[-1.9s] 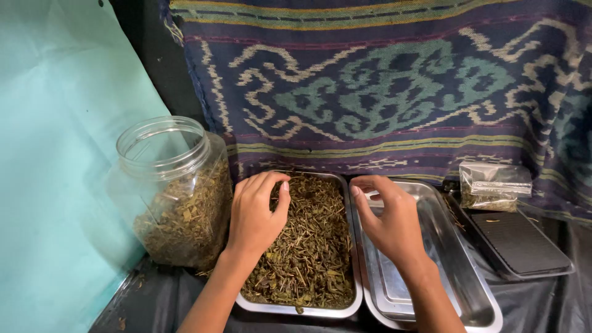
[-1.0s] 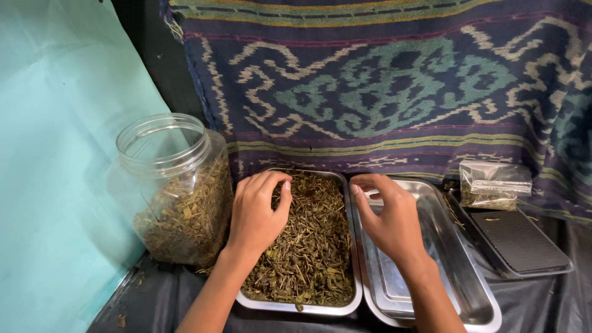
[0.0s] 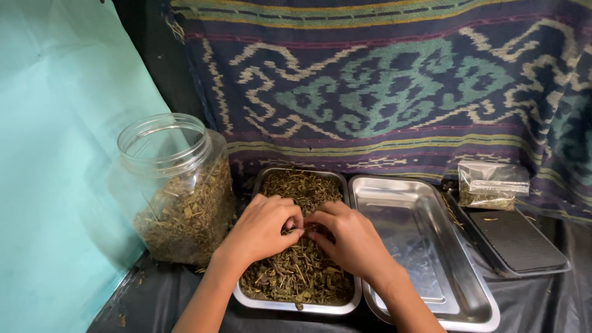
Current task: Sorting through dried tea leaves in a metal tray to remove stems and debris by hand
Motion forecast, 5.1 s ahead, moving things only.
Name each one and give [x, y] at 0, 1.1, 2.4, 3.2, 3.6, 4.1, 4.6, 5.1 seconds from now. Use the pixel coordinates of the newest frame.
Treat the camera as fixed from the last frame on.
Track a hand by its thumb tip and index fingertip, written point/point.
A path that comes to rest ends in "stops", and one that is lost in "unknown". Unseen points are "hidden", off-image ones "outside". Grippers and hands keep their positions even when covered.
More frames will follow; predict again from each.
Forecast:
left hand: [297, 231]/[292, 230] [301, 209]/[300, 201] [309, 212]/[307, 206] [293, 214]/[290, 212] [294, 213]/[290, 211] [295, 181]/[292, 182] [162, 129]/[147, 129] [290, 176]/[288, 169]
right hand: [315, 237]/[311, 225] [362, 198]/[358, 189] [349, 217]/[346, 210] [332, 221]/[331, 210] [337, 226]/[329, 217] [333, 228]/[332, 217] [332, 226]/[331, 219] [324, 229]/[320, 218]

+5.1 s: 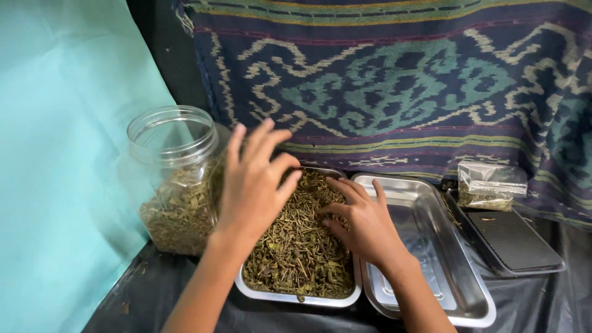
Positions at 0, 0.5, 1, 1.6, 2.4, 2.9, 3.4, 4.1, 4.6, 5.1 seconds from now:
left hand: [295, 171]/[294, 165] [301, 203]/[299, 203] [295, 202]/[294, 202] [295, 202]/[295, 200] [295, 202]/[295, 203] [295, 203]/[294, 201] [295, 204]/[294, 203] [297, 203]/[297, 204] [316, 213]/[312, 207] [314, 219]/[319, 215]
right hand: [327, 225]/[324, 215] [325, 227]/[326, 223] [356, 201]/[351, 199] [360, 214]/[358, 206] [339, 224]/[334, 216] [377, 207]/[376, 202] [327, 229]/[327, 226] [333, 209]/[331, 209] [331, 209]/[327, 207] [320, 219]/[324, 220]

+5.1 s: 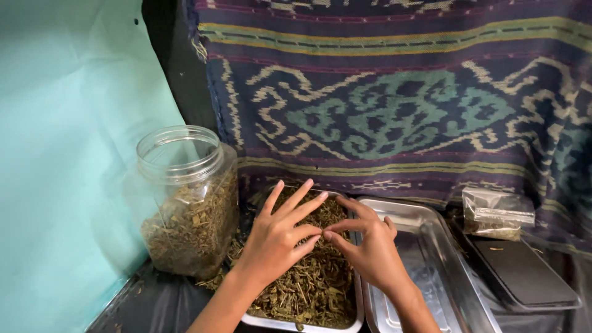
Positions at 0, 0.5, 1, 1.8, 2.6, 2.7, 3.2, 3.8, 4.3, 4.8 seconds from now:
brown dried tea leaf: [321, 233] [275, 186] [211, 120] hidden hidden hidden hidden hidden hidden hidden
left hand: [316, 239]/[321, 235] [310, 217]/[314, 217] [200, 113]/[196, 125] [261, 159]/[260, 169] [300, 228]/[300, 226] [301, 229]/[301, 226] [304, 226]/[304, 226] [302, 229]/[305, 226] [303, 231]/[306, 228] [311, 239]/[315, 232]
right hand: [323, 239]/[327, 240] [326, 242]/[322, 227] [322, 249]/[322, 236] [323, 251]/[322, 237] [317, 259]/[317, 254] [316, 256]/[319, 253] [363, 229]/[361, 227] [350, 271]/[352, 268] [338, 253]/[340, 251] [338, 246]/[339, 245]

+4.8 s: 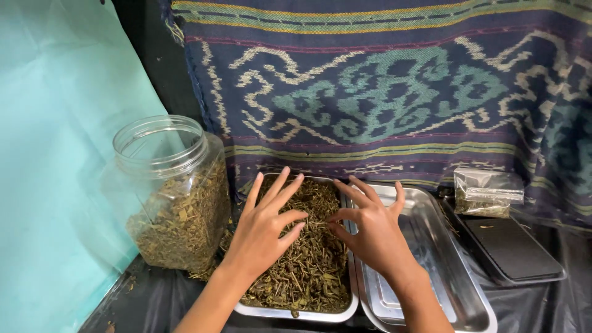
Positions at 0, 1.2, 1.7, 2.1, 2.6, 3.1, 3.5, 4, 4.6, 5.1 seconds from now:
small dried tea leaf: hidden hidden hidden [310, 217] [303, 211] [202, 121] hidden hidden hidden hidden
left hand: [301, 226]/[306, 218] [294, 217]/[293, 215] [299, 222]/[299, 219] [309, 228]/[308, 215] [295, 215]/[293, 210] [193, 128]/[187, 125] [215, 132]/[212, 137] [300, 207]/[302, 199] [292, 206]/[292, 203] [297, 212]/[298, 208]
right hand: [329, 231]/[331, 230] [328, 232]/[329, 222] [325, 222]/[327, 218] [319, 222]/[320, 220] [316, 224]/[320, 215] [316, 238]/[312, 205] [318, 235]/[316, 209] [329, 232]/[318, 189] [331, 237]/[325, 225] [328, 228]/[330, 225]

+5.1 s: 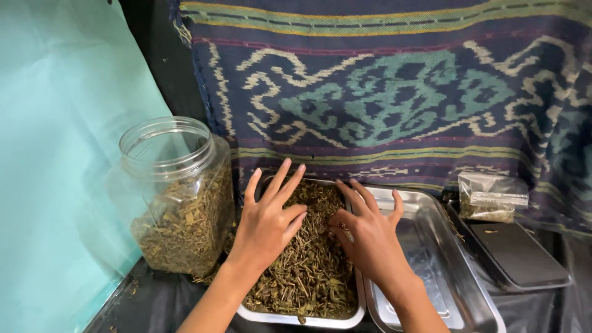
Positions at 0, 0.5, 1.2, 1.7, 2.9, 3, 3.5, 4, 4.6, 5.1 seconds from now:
olive dried tea leaf: hidden hidden [320, 219] [294, 166] hidden hidden hidden hidden hidden hidden
left hand: [303, 214]/[305, 210] [320, 228]/[323, 218] [314, 222]/[314, 220] [287, 160]/[293, 169] [300, 220]/[301, 219] [302, 225]/[300, 223] [299, 228]/[298, 226] [309, 229]/[305, 229] [305, 221]/[307, 214] [302, 220]/[302, 219]
right hand: [334, 231]/[336, 228] [328, 229]/[331, 225] [330, 229]/[329, 223] [326, 226]/[326, 221] [333, 226]/[333, 221] [333, 225]/[333, 220] [331, 231]/[325, 206] [322, 234]/[322, 223] [359, 221]/[359, 214] [363, 234]/[361, 229]

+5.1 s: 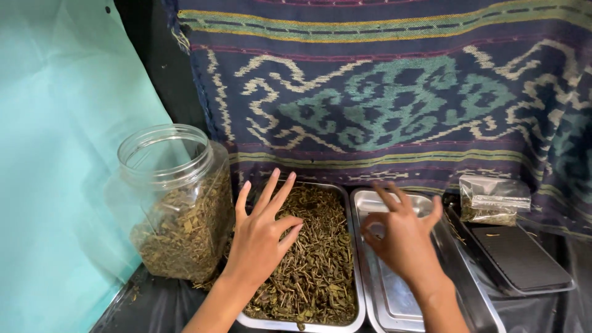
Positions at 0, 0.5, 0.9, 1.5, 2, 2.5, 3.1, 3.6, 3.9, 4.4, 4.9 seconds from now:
yellow-green dried tea leaf: hidden hidden hidden [319, 237] [310, 220] [319, 231] [226, 156] hidden hidden hidden hidden
left hand: [301, 227]/[301, 226] [302, 230]/[301, 229] [304, 234]/[302, 232] [313, 241]/[315, 238] [301, 229]/[300, 225] [311, 235]/[313, 229] [211, 149]/[212, 161] [271, 185]/[277, 171] [310, 223]/[307, 224] [305, 228]/[305, 228] [309, 234]/[306, 233]
right hand: [363, 239]/[361, 235] [344, 247]/[347, 244] [336, 242]/[340, 237] [325, 244]/[323, 243] [319, 248]/[321, 239] [321, 247]/[326, 247] [323, 249]/[326, 249] [322, 248]/[325, 249] [340, 236]/[340, 232] [350, 238]/[347, 221] [324, 253]/[322, 246]

